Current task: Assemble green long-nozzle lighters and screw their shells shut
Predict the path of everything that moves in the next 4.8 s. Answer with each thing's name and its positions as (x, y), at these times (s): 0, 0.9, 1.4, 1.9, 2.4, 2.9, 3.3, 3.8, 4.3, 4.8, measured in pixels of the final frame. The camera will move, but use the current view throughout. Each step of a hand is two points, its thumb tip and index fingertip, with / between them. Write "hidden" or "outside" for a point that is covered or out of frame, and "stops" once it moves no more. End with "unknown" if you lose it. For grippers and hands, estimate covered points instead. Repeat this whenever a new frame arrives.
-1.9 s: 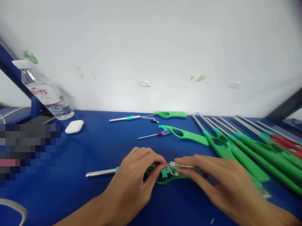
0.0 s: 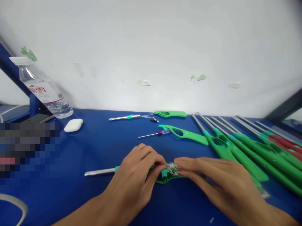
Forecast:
clear plastic fuel tank: (179, 169) (180, 170) (179, 170) (184, 163) (182, 165) (180, 167) (180, 167) (180, 164) (183, 163) (182, 167)
left hand: (160, 162)/(166, 169) (162, 165)/(167, 172) (158, 166)/(167, 172) (157, 160)/(167, 160) (139, 159)/(144, 159) (139, 164)/(137, 168) (139, 164)/(141, 173) (138, 164)/(141, 174) (138, 164)/(143, 171) (139, 161)/(146, 167)
right hand: (185, 170)/(178, 167) (183, 172)/(177, 170) (181, 172)/(176, 170) (181, 165)/(176, 162) (179, 166)/(174, 166) (177, 168)/(171, 168) (178, 168)/(172, 168) (181, 164)/(178, 164) (185, 166)/(179, 163) (185, 169)/(178, 169)

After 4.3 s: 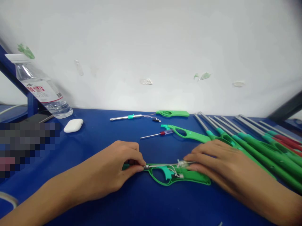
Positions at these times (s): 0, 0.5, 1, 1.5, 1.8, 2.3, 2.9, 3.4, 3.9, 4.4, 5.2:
clear plastic fuel tank: (188, 164) (188, 169) (188, 172) (189, 173) (189, 173) (189, 174) (191, 173) (191, 174) (192, 174) (192, 174) hidden
green lighter shell cover: (191, 134) (191, 134) (191, 134) (191, 134) (191, 134) (191, 134) (191, 134) (191, 134) (192, 134) (196, 133) (183, 176)
left hand: (142, 165)/(147, 173) (143, 163)/(150, 169) (143, 163)/(153, 172) (144, 162)/(153, 172) (144, 161)/(160, 167) (143, 162)/(161, 172) (142, 161)/(159, 177) (144, 160)/(153, 168) (145, 161)/(152, 170) (148, 158)/(154, 164) (145, 165)/(153, 164)
right hand: (193, 169)/(185, 165) (192, 171)/(183, 171) (197, 171)/(179, 170) (198, 176)/(183, 177) (195, 176)/(177, 171) (199, 176)/(173, 173) (208, 171)/(174, 175) (197, 175)/(176, 171) (194, 146)/(186, 132) (200, 139)/(193, 126) (192, 185)/(180, 173)

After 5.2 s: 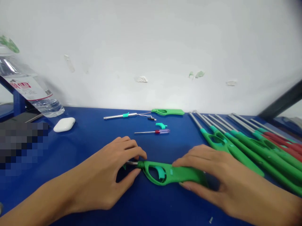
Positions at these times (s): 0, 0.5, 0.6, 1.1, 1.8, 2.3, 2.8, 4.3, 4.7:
green long-nozzle lighter body: (155, 173) (155, 172) (155, 173) (154, 173) (155, 161) (158, 163) (162, 153) (160, 176) (160, 180)
green lighter shell cover: (176, 174) (173, 174) (173, 174) (173, 174) (174, 162) (177, 167) (182, 158) (184, 181) (180, 184)
left hand: (138, 164)/(146, 163) (139, 163)/(146, 166) (138, 163)/(147, 166) (139, 162)/(148, 168) (139, 154)/(146, 154) (142, 157)/(151, 153) (133, 143)/(139, 137) (120, 162)/(144, 162) (121, 168)/(145, 167)
right hand: (184, 182)/(173, 171) (180, 181)/(170, 172) (180, 182)/(172, 175) (179, 182)/(171, 177) (181, 168)/(172, 159) (181, 177)/(169, 154) (184, 168)/(172, 150) (177, 185)/(171, 193) (186, 184)/(172, 178)

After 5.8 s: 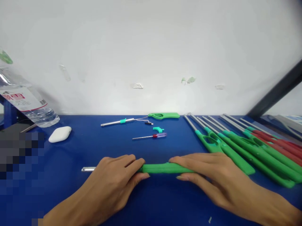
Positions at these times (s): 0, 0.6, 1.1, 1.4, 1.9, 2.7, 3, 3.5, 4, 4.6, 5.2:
green long-nozzle lighter body: (153, 168) (151, 164) (147, 166) (141, 167) (139, 166) (141, 167) (142, 169) (142, 172) (142, 173) stops
green lighter shell cover: (171, 169) (168, 163) (167, 166) (160, 167) (158, 166) (159, 167) (160, 168) (160, 172) (160, 173) (160, 174) (161, 175)
small metal screw: hidden hidden hidden (203, 176) (199, 174) (182, 160) (181, 160) (177, 162) (177, 163) (178, 166) (185, 173)
left hand: (145, 172)/(146, 167) (140, 168)/(140, 175) (135, 169)/(153, 151) (146, 174)/(152, 153) (147, 173)/(151, 153) (146, 172)/(152, 153) (146, 174)/(153, 154) (147, 179)/(154, 156) (147, 180)/(153, 158) stops
right hand: (183, 174)/(169, 165) (183, 160)/(175, 160) (184, 154)/(175, 160) (198, 157)/(198, 158) (198, 169)/(203, 177) (184, 160)/(181, 155) (182, 161)/(179, 156) (181, 165)/(179, 167) (179, 165)/(174, 164) (175, 164)/(173, 166) (179, 154)/(178, 165)

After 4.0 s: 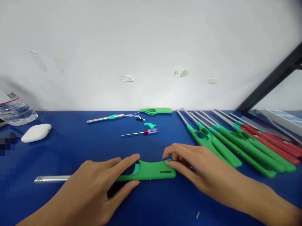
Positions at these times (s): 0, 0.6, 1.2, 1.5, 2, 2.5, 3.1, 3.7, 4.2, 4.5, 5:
green long-nozzle lighter body: (129, 172) (129, 172) (129, 174) (130, 176) (131, 178) (129, 173) (129, 172) stops
green lighter shell cover: (149, 171) (149, 172) (150, 174) (151, 177) (151, 179) (149, 173) (148, 172) (149, 171) (151, 169) (147, 169) (148, 169)
small metal screw: (166, 161) (166, 164) (173, 171) (173, 171) (173, 171) (173, 171) (173, 171) (173, 171) (173, 171) (173, 171) (170, 162)
small screwdriver with clear and red handle: (143, 132) (143, 132) (143, 132) (143, 132) (143, 140) (170, 138) (189, 146) (170, 131) (164, 136) (190, 130) (191, 145)
left hand: (134, 180)/(141, 156) (135, 180)/(141, 157) (135, 181)/(141, 158) (136, 184)/(143, 159) (135, 187)/(143, 164) (133, 178)/(139, 158) (133, 175)/(138, 157) (133, 175)/(137, 157) (133, 176)/(134, 171) (133, 173)/(138, 153) (134, 174)/(137, 158)
right hand: (168, 163)/(163, 162) (165, 161)/(163, 164) (168, 151)/(167, 162) (167, 155)/(154, 139) (163, 154)/(150, 141) (182, 133)/(179, 132) (203, 126)/(197, 134) (182, 131)/(180, 130) (176, 142)/(170, 138) (202, 121)/(199, 123) (202, 127)/(200, 135)

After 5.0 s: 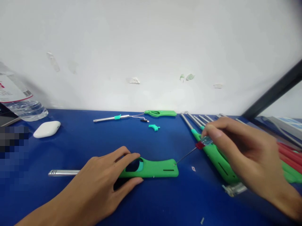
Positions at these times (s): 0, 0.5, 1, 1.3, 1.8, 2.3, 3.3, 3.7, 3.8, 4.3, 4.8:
small screwdriver with clear and red handle: (196, 148) (197, 150) (198, 150) (196, 150) (196, 155) (191, 150) (194, 158) (193, 155) (192, 152) (192, 153) (194, 154)
right hand: (208, 130)/(206, 138) (209, 133)/(207, 143) (211, 133)/(207, 142) (210, 136)/(198, 132) (204, 149)/(197, 145) (201, 147)/(192, 121) (194, 160)/(192, 143) (199, 153)/(193, 139) (200, 149)/(190, 127) (200, 149)/(187, 131) (198, 148)/(186, 137)

